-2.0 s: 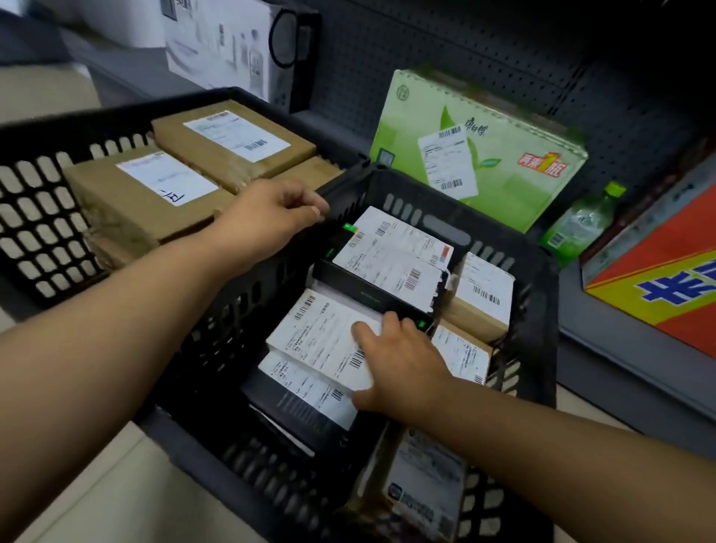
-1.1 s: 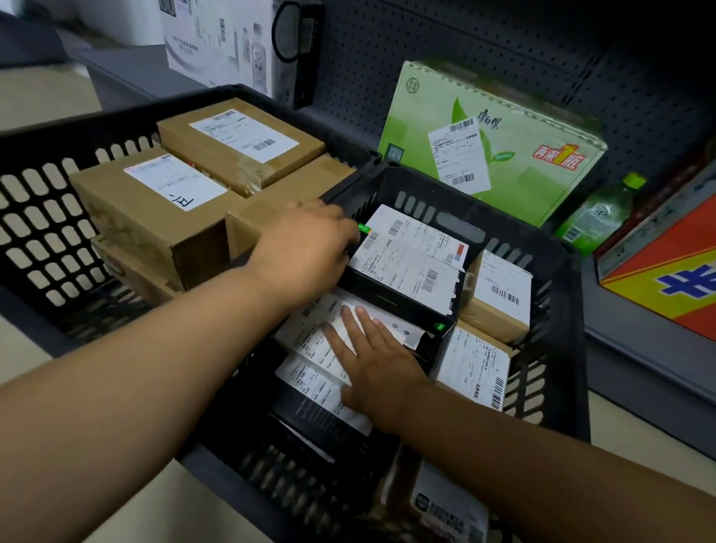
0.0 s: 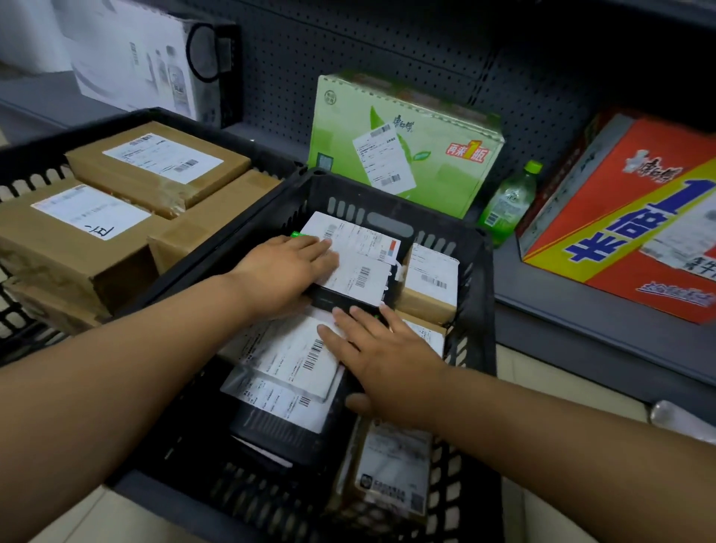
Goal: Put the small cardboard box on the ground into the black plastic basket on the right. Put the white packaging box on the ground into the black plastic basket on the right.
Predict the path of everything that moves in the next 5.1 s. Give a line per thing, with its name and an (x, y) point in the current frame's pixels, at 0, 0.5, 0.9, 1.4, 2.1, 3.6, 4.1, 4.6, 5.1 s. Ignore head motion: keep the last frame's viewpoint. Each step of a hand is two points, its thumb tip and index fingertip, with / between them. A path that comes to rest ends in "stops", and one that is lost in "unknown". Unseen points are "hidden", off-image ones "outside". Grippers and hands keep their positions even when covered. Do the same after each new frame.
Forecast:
white packaging box: hidden outside outside outside outside (337, 304) (286, 332) stops
left hand: (313, 297)/(338, 249) (551, 333)/(574, 298) outside outside outside (233, 289)/(253, 216) (221, 280)/(243, 219) stops
right hand: (341, 394)/(317, 318) (668, 426)/(648, 346) outside outside outside (390, 361)/(370, 280) (299, 379)/(289, 308) (279, 376)/(259, 309) (291, 389)/(274, 306)

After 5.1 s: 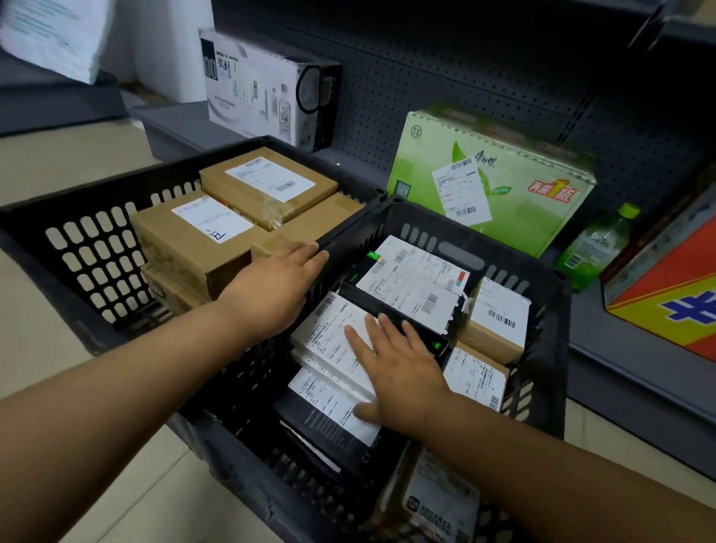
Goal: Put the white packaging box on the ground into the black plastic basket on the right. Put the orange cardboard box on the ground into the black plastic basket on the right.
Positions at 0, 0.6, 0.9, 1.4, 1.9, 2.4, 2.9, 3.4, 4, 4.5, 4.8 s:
orange cardboard box: outside outside outside outside outside outside outside outside outside outside (608, 290)
left hand: (302, 288)/(329, 241) (523, 339)/(564, 297) outside outside outside outside outside outside (670, 394)/(691, 356) (609, 325)/(619, 298) (515, 262)/(522, 233)
right hand: (350, 398)/(346, 319) (714, 463)/(701, 382) outside outside outside outside outside outside outside (710, 443)/outside (614, 373)/(644, 325)

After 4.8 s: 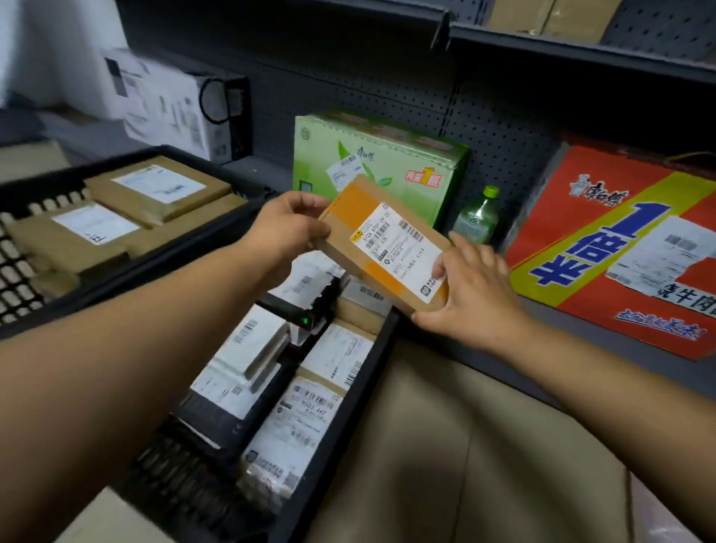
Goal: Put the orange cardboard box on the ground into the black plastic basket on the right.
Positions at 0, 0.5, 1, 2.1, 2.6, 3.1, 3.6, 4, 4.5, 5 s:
orange cardboard box: (386, 246) (197, 319) (162, 407) (245, 271) (307, 236) (303, 243) (305, 240) (311, 246) stops
left hand: (324, 232)/(330, 207) (134, 251)/(149, 240) (129, 282)/(143, 249) (152, 254)/(156, 218) (232, 281)/(259, 260) (239, 286)/(258, 270) (240, 284)/(256, 272) (247, 289)/(260, 267) (204, 363)/(246, 287) (215, 365)/(249, 277)
right hand: (414, 320)/(435, 276) (221, 382)/(245, 319) (156, 459)/(193, 395) (251, 321)/(265, 256) (317, 269)/(315, 223) (309, 273)/(311, 238) (265, 244)/(265, 223) (251, 266)/(266, 227) (273, 313)/(273, 267) (272, 312)/(277, 253)

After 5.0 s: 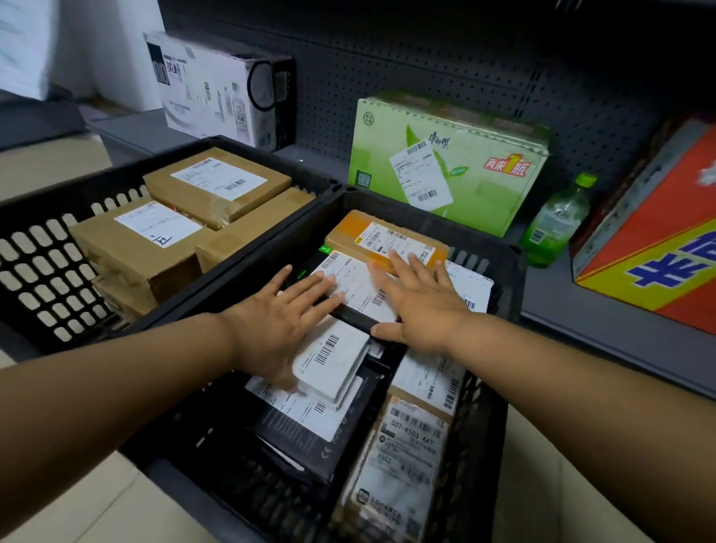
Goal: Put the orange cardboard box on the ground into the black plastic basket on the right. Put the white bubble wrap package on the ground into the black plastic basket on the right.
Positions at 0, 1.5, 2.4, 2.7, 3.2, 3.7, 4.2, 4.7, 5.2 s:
white bubble wrap package: hidden outside outside (694, 462) outside (559, 263) (275, 373) (280, 443) (273, 445)
left hand: (312, 386)/(345, 286) outside (683, 481)/(658, 389) outside/(626, 409) outside/(699, 302) (524, 224)/(541, 180) (254, 320)/(276, 303) (267, 387)/(288, 380) (223, 366)/(256, 349)
right hand: (369, 325)/(369, 258) outside outside outside outside (556, 203)/(550, 84) (295, 311)/(335, 311) (302, 389)/(322, 396) (339, 530)/(282, 403)

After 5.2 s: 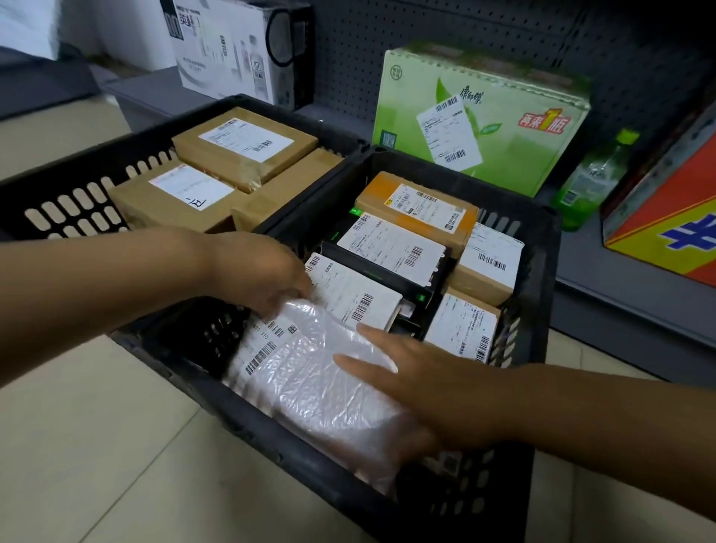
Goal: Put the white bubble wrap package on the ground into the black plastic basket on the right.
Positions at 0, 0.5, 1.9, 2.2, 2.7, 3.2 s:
white bubble wrap package: (321, 390) (312, 393) (329, 392) (341, 389) stops
left hand: (271, 319)/(299, 305) (275, 319)/(277, 310) (329, 379)/(359, 298) (365, 375)/(387, 292) (378, 349)/(384, 289) (323, 391)/(337, 298)
right hand: (389, 458)/(334, 350) (356, 451)/(312, 356) (394, 380)/(403, 352) (403, 296)/(399, 263) (399, 289)/(386, 239) (417, 390)/(406, 348)

